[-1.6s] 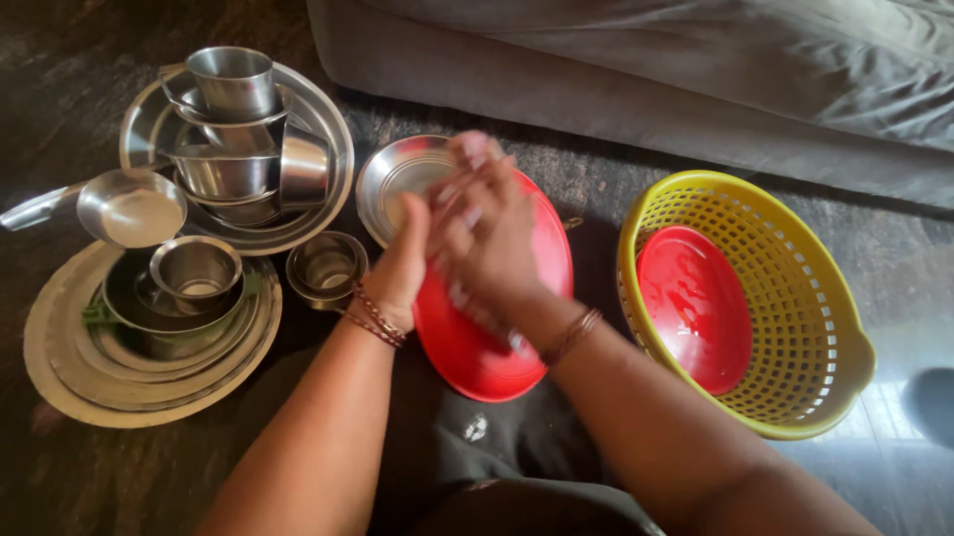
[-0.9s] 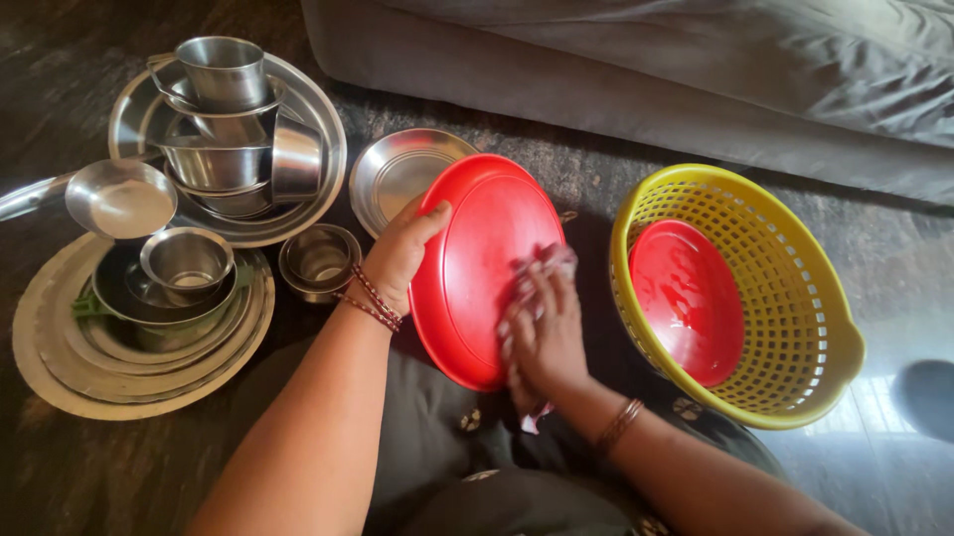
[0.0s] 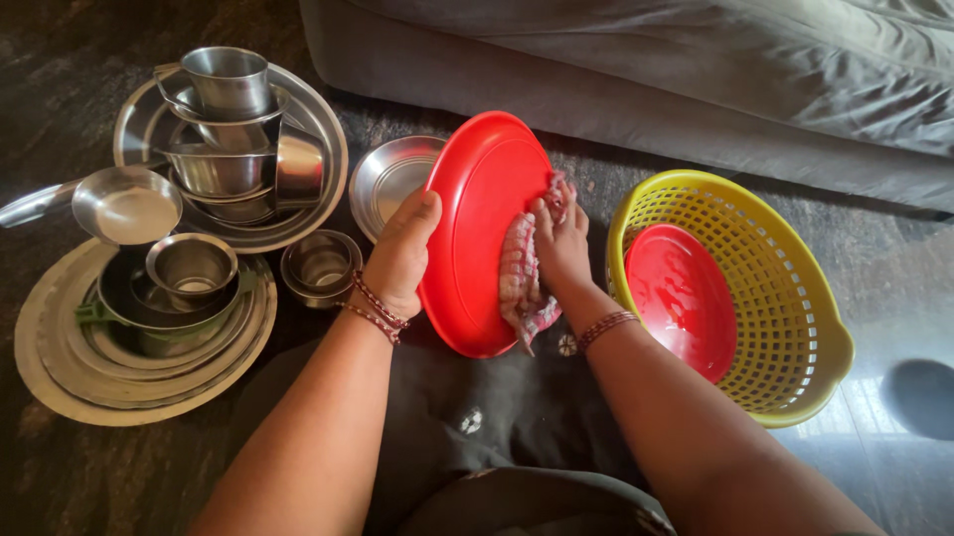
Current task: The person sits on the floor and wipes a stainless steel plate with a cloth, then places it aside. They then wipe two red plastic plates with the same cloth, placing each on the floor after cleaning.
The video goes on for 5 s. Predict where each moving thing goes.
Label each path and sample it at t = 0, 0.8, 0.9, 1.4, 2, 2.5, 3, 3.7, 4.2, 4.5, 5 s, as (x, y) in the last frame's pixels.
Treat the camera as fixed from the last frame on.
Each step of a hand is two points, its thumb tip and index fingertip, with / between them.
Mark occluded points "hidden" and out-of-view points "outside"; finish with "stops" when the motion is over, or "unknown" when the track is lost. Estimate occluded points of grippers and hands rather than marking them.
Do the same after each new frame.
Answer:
red plastic plate: (486, 234) (512, 252) (513, 250) (526, 253) (521, 250) (549, 214) (496, 251) stops
red and white checked cloth: (529, 268) (568, 207) (587, 214) (595, 212) (587, 208) (690, 264) (510, 364) (528, 296) (474, 201) (526, 171) (556, 294)
left hand: (428, 194)/(461, 183) (463, 238)/(501, 222) (460, 242)/(499, 227) (465, 278)/(491, 228) (482, 282)/(508, 235) (448, 203)/(440, 175) (426, 196)/(435, 176) (432, 194)/(434, 162) (443, 191)/(441, 159) (462, 223)/(455, 163) (455, 225)/(450, 162)
right hand: (539, 202)/(564, 180) (584, 113)/(588, 91) (620, 125)/(614, 120) (606, 109)/(621, 101) (596, 118)/(595, 118) (666, 224)/(684, 216) (490, 367)/(496, 344) (520, 338)/(526, 284) (458, 256)/(446, 215) (513, 212)/(516, 162) (536, 333)/(544, 294)

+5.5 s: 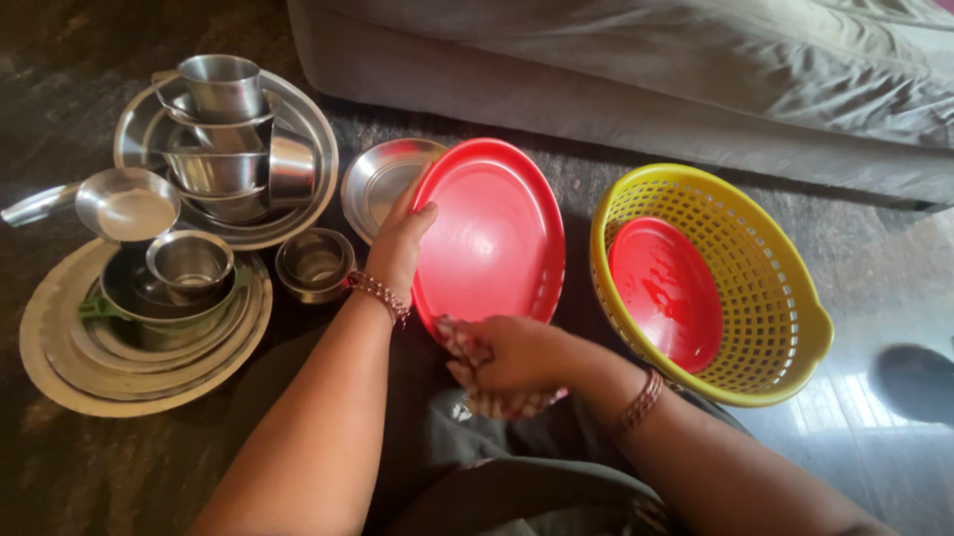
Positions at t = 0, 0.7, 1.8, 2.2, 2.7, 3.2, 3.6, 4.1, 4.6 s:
red and white checked cloth: (493, 380) (458, 272) (540, 288) (461, 285) (494, 165) (534, 300) (442, 269) (514, 177) (519, 300)
left hand: (433, 207)/(431, 166) (420, 193)/(427, 167) (446, 218)/(441, 171) (422, 192)/(427, 167) (439, 203)/(434, 168) (431, 199)/(431, 169) (414, 189)/(423, 169) (446, 224)/(440, 173) (437, 214)/(434, 169)
right hand: (479, 377)/(479, 375) (465, 350)/(454, 289) (528, 307)/(543, 271) (459, 342)/(447, 293) (493, 205)/(482, 170) (529, 338)/(532, 292) (446, 328)/(427, 282) (506, 212)/(498, 176) (505, 332)/(508, 288)

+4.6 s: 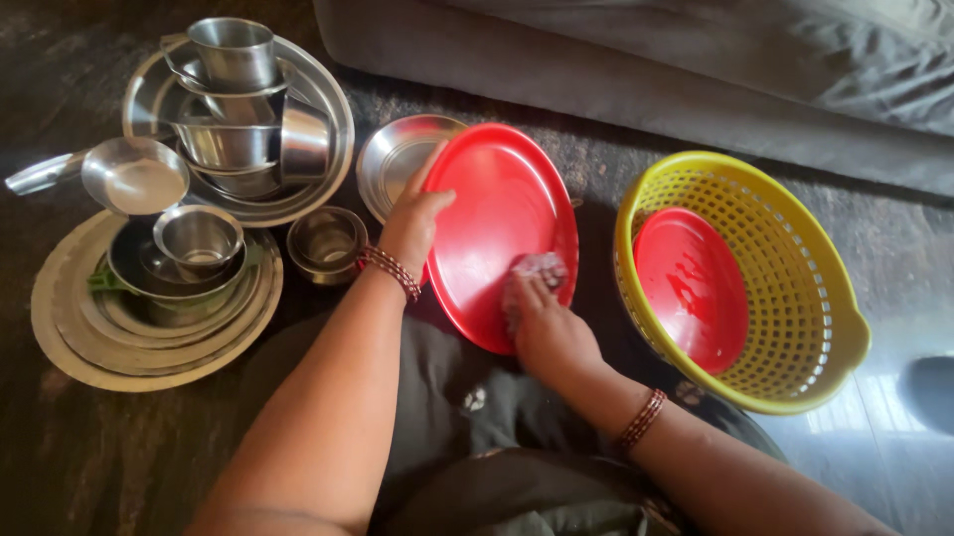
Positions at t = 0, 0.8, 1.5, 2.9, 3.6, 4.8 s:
red and white checked cloth: (532, 284) (530, 182) (463, 252) (524, 301) (527, 206) (550, 188)
left hand: (449, 192)/(448, 142) (452, 189)/(448, 145) (425, 162)/(441, 146) (446, 189)/(443, 146) (439, 186)/(437, 144) (455, 198)/(448, 149)
right hand: (516, 317)/(521, 272) (524, 224)/(516, 182) (477, 318)/(448, 268) (519, 339)/(515, 293) (520, 243)/(511, 200) (531, 211)/(536, 179)

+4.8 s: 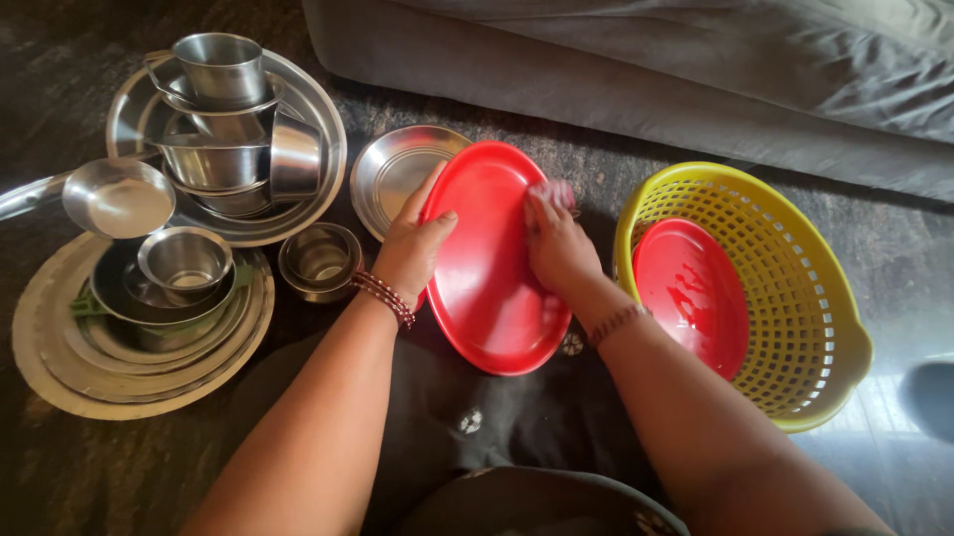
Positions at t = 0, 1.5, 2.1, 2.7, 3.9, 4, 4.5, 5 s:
red plastic plate: (496, 258) (503, 263) (507, 262) (500, 273) (441, 200) stops
red and white checked cloth: (550, 203) (536, 251) (477, 178) (562, 304) (537, 329) (539, 329) (587, 291) (695, 303)
left hand: (454, 216)/(446, 166) (444, 202)/(444, 169) (451, 198)/(447, 164) (444, 217)/(437, 180) (412, 220)/(391, 230) (412, 221)/(373, 234) (425, 223)/(359, 228) (430, 225)/(387, 227)
right hand: (531, 226)/(535, 193) (523, 294)/(519, 255) (480, 239)/(460, 187) (548, 304)/(560, 279) (542, 305)/(537, 276) (545, 302)/(538, 275) (592, 267)/(572, 239) (663, 251)/(683, 262)

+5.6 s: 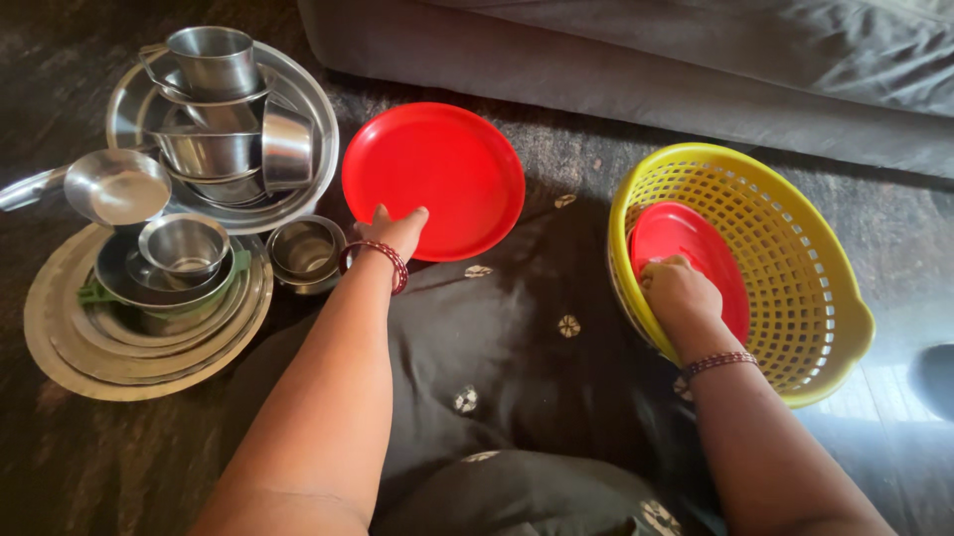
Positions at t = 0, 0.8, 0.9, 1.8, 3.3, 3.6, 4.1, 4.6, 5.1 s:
red plastic plate: (690, 278) (692, 280) (694, 276) (862, 231) (673, 277) (508, 293) (486, 294) (481, 277) (471, 279)
red and white checked cloth: (656, 275) (694, 300) (731, 320) (910, 285) (629, 230) (472, 325) (490, 307) (451, 191) (551, 236)
left hand: (424, 209)/(375, 203) (420, 210)/(378, 201) (421, 211)/(379, 200) (424, 208)/(391, 200) (465, 203)/(470, 189) (428, 225)/(428, 196) (422, 215)/(431, 192) (421, 204)/(430, 183) (434, 217)/(428, 184)
right hand: (643, 280)/(639, 284) (645, 290)/(653, 278) (655, 282)/(664, 268) outside/(950, 231) (629, 267)/(621, 244) (480, 404)/(479, 368) (509, 380)/(488, 317) (455, 260)/(431, 207) (528, 271)/(534, 225)

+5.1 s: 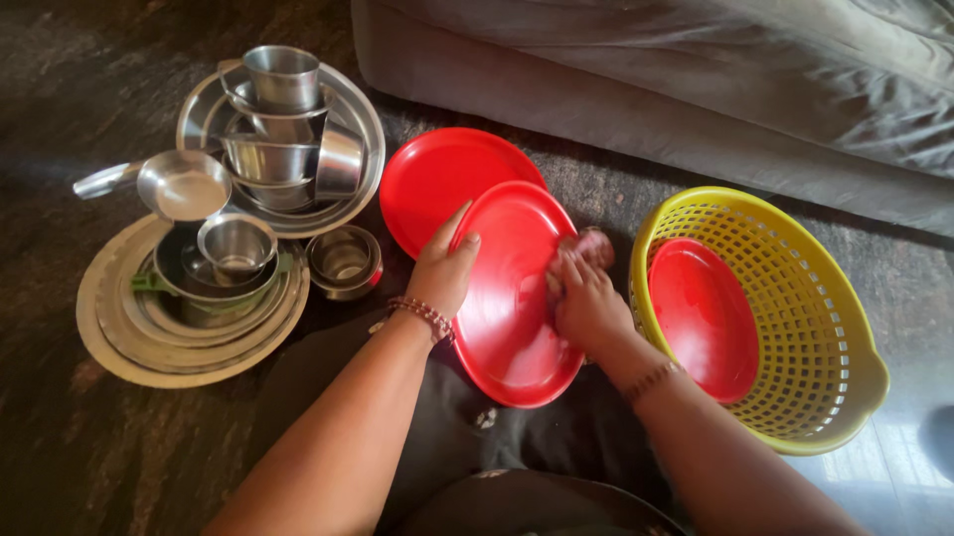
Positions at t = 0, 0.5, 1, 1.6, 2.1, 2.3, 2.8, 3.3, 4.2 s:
red and white checked cloth: (581, 258) (544, 335) (518, 275) (573, 300) (484, 261) (499, 206) (566, 245) (556, 364) (538, 307)
left hand: (475, 233)/(470, 202) (460, 220)/(464, 204) (462, 217)/(472, 211) (459, 221)/(467, 206) (446, 209)/(462, 208) (477, 220)/(458, 200) (489, 233)/(466, 199) (460, 212)/(464, 194) (449, 212)/(456, 207)
right hand: (556, 290)/(565, 246) (523, 383)/(521, 349) (513, 333)/(493, 283) (559, 334)/(560, 294) (480, 319)/(452, 286) (490, 257)/(472, 219) (546, 257)/(552, 229) (536, 369)/(548, 330) (567, 322)/(559, 261)

